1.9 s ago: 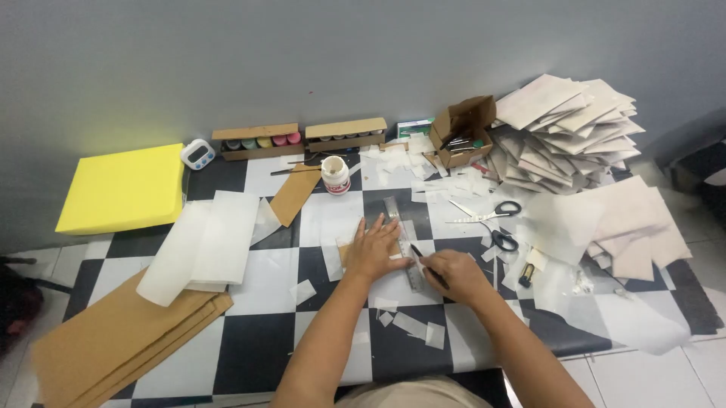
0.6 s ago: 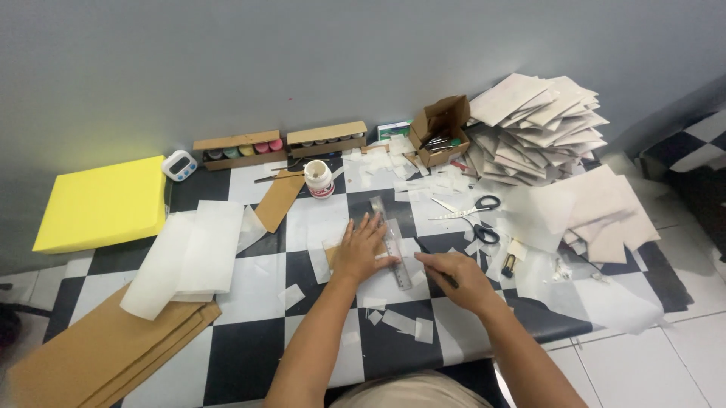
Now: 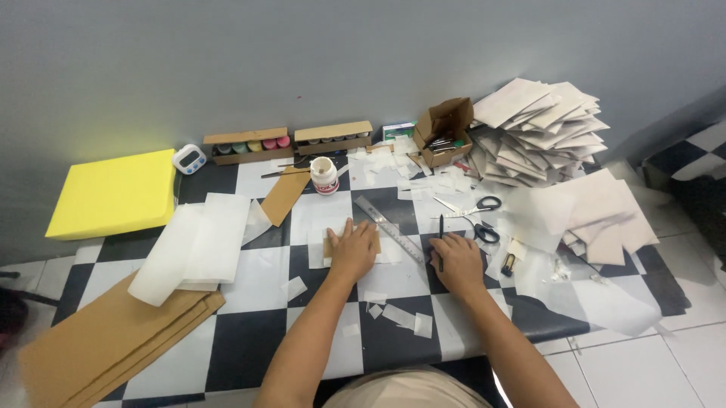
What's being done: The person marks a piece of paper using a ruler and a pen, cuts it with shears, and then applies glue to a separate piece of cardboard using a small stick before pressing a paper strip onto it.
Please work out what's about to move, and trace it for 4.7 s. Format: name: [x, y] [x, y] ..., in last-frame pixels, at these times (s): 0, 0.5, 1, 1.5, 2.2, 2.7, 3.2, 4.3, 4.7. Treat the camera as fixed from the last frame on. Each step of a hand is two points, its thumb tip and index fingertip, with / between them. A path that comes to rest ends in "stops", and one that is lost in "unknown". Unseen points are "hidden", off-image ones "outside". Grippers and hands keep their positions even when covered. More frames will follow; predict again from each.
clear plastic ruler: [391, 230] [391, 231] [429, 208] [399, 220] [398, 224] [395, 224] [397, 228] [397, 235] [398, 234]
black pen: [441, 240] [433, 237] [461, 232] [436, 239] [412, 241] [411, 239] [411, 239] [407, 209] [427, 241]
left hand: [373, 243]/[375, 226] [374, 247]/[353, 229] [385, 251]/[355, 223] [385, 249]/[380, 227] [387, 242]/[381, 216] [389, 241]/[389, 220] [396, 237]/[394, 221] [400, 244]/[395, 222] [402, 243]/[394, 222]
right hand: [435, 252]/[431, 242] [415, 252]/[425, 243] [448, 236]/[443, 235] [421, 243]/[417, 235] [407, 258]/[403, 251] [406, 259]/[403, 253] [405, 260]/[403, 254] [402, 217]/[401, 216] [419, 256]/[417, 255]

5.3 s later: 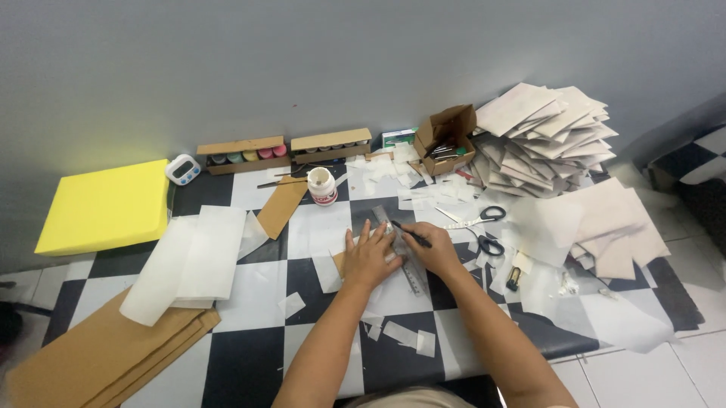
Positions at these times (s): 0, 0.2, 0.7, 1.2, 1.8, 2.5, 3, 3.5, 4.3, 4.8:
clear plastic ruler: [398, 250] [398, 250] [403, 253] [428, 234] stops
black pen: [412, 235] [415, 239] [461, 257] [465, 249] [463, 255] stops
black-handled shears: [473, 226] [473, 226] [473, 226] [473, 226] [474, 224] [453, 265] [443, 262] [436, 267] [430, 264] [431, 262]
white paper with brown cardboard rectangle: [357, 260] [358, 258] [368, 255] [358, 261] [371, 269] [365, 273] stops
left hand: [403, 257]/[395, 234] [402, 258]/[395, 234] [393, 255]/[380, 221] [372, 257]/[354, 237] [380, 240]/[381, 236] [376, 237]/[378, 236] [383, 240]/[386, 235] stops
right hand: [404, 232]/[400, 226] [406, 238]/[402, 235] [461, 263]/[445, 247] [424, 260]/[422, 244] [489, 241]/[477, 220] [451, 282]/[447, 260] [442, 284]/[436, 261] [436, 286]/[425, 264] stops

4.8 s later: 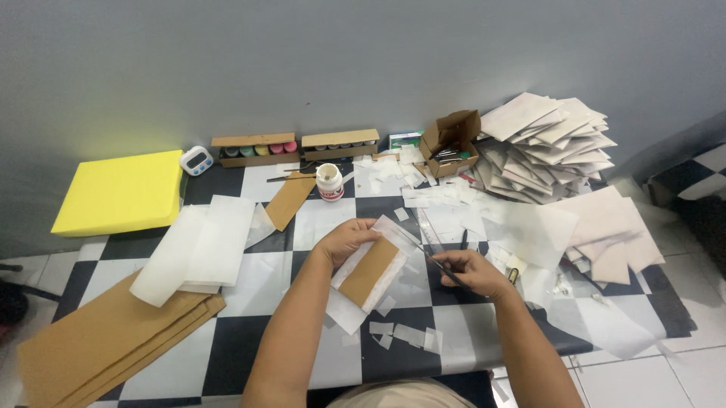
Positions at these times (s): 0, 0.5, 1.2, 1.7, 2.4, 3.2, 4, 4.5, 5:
black-handled shears: [434, 261] [434, 261] [431, 259] [432, 259] [437, 230] [458, 220] [450, 249] [444, 255] [441, 255]
white paper with brown cardboard rectangle: [370, 272] [371, 275] [376, 279] [379, 281] [399, 244] [392, 237] [374, 260] stops
left hand: [386, 236]/[395, 228] [392, 240]/[402, 233] [401, 244]/[408, 241] [406, 245]/[409, 245] [381, 218]/[371, 197] [378, 230]/[379, 228] [380, 236]/[386, 225] [384, 239]/[391, 226] [384, 241]/[394, 226]
right hand: [437, 283]/[428, 259] [437, 287]/[430, 261] [434, 284]/[428, 259] [430, 284]/[425, 257] [418, 253]/[426, 233] [440, 234]/[449, 214] [446, 276]/[442, 256] [438, 277]/[436, 262] [437, 278]/[436, 263]

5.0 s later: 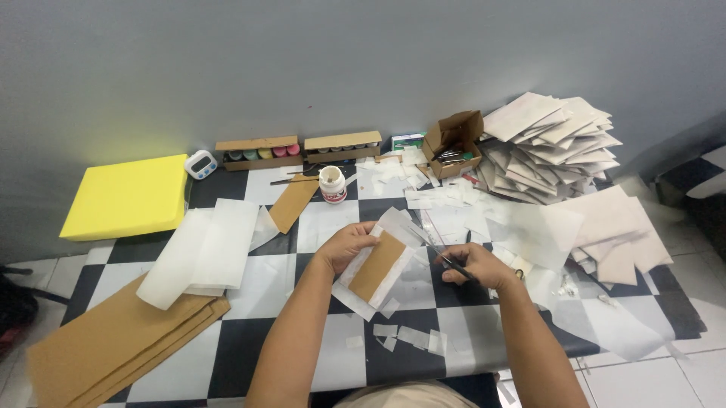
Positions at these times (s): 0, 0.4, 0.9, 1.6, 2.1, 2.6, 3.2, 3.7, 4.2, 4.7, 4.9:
black-handled shears: [442, 256] [442, 258] [439, 257] [439, 256] [440, 255] [441, 255] [466, 233] [470, 225] stops
white glue jar with red label: [332, 185] [332, 185] [332, 185] [332, 185] [332, 185] [332, 185] [332, 185] [332, 185] [332, 187] [362, 202] [367, 207]
left hand: [386, 243]/[395, 228] [386, 244]/[395, 231] [391, 245]/[399, 232] [394, 248]/[405, 231] [396, 250]/[407, 230] [395, 251]/[409, 231] [371, 238]/[360, 218] [377, 257]/[378, 240] [346, 201]/[322, 193] [371, 210]/[356, 192] [374, 217]/[361, 198]
right hand: [439, 279]/[438, 265] [439, 285]/[438, 269] [438, 284]/[437, 268] [438, 285]/[436, 268] [436, 284]/[434, 267] [432, 282]/[431, 264] [463, 246]/[468, 215] [486, 221]/[485, 218] [418, 237]/[417, 234] [373, 225]/[378, 213] [373, 225]/[374, 221]

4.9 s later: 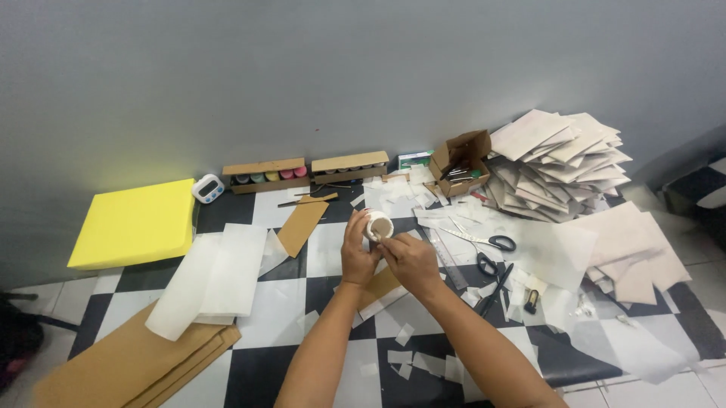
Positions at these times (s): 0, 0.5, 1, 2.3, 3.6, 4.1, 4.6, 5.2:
white paper with brown cardboard rectangle: [380, 288] [380, 288] [380, 288] [357, 275] stops
white glue jar with red label: [377, 229] [371, 230] [354, 225] stops
small flat glue spreader stick: [379, 236] [400, 233] [432, 240] [410, 255] [404, 256] [403, 253] [408, 265] [412, 269]
left hand: [382, 236]/[369, 218] [380, 237]/[364, 220] [361, 244]/[328, 218] [381, 278]/[380, 257] stops
right hand: [382, 246]/[383, 242] [427, 231]/[424, 235] [453, 241]/[452, 237] [436, 256]/[430, 251] [424, 260]/[416, 254] [426, 257]/[418, 252] [429, 264]/[418, 260] [432, 270]/[421, 264]

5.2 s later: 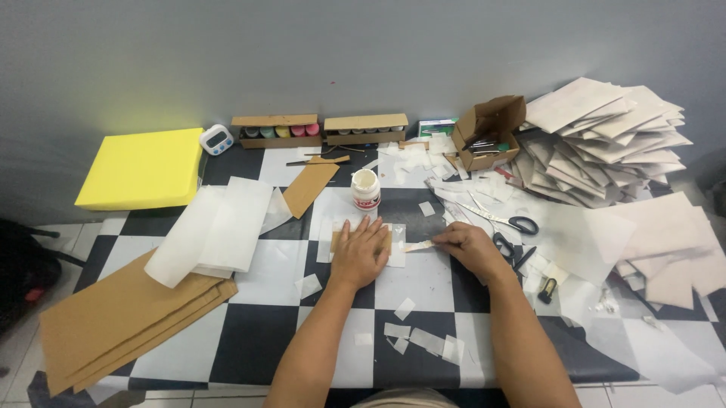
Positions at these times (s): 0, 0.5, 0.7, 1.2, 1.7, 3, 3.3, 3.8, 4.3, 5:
white glue jar with red label: [365, 189] [365, 189] [365, 189] [365, 189] [365, 189] [365, 189] [365, 189] [365, 189] [365, 189] [396, 201]
small flat glue spreader stick: [421, 245] [416, 239] [417, 241] [419, 231] [410, 231] [415, 261] [414, 262] [421, 252] [416, 236] [419, 203]
left hand: [387, 249]/[387, 229] [386, 249]/[388, 228] [386, 249]/[388, 229] [387, 249]/[388, 228] [386, 249]/[388, 229] [387, 250]/[388, 230] [387, 249]/[388, 229] [386, 250]/[386, 228] [384, 253]/[379, 216] [402, 211]/[388, 188]
right hand: [442, 248]/[431, 240] [436, 246]/[429, 238] [437, 247]/[429, 239] [438, 242]/[430, 233] [429, 243]/[421, 233] [436, 266]/[427, 256] [437, 265]/[427, 258] [442, 261]/[436, 248] [438, 248]/[433, 239] [428, 207]/[426, 206]

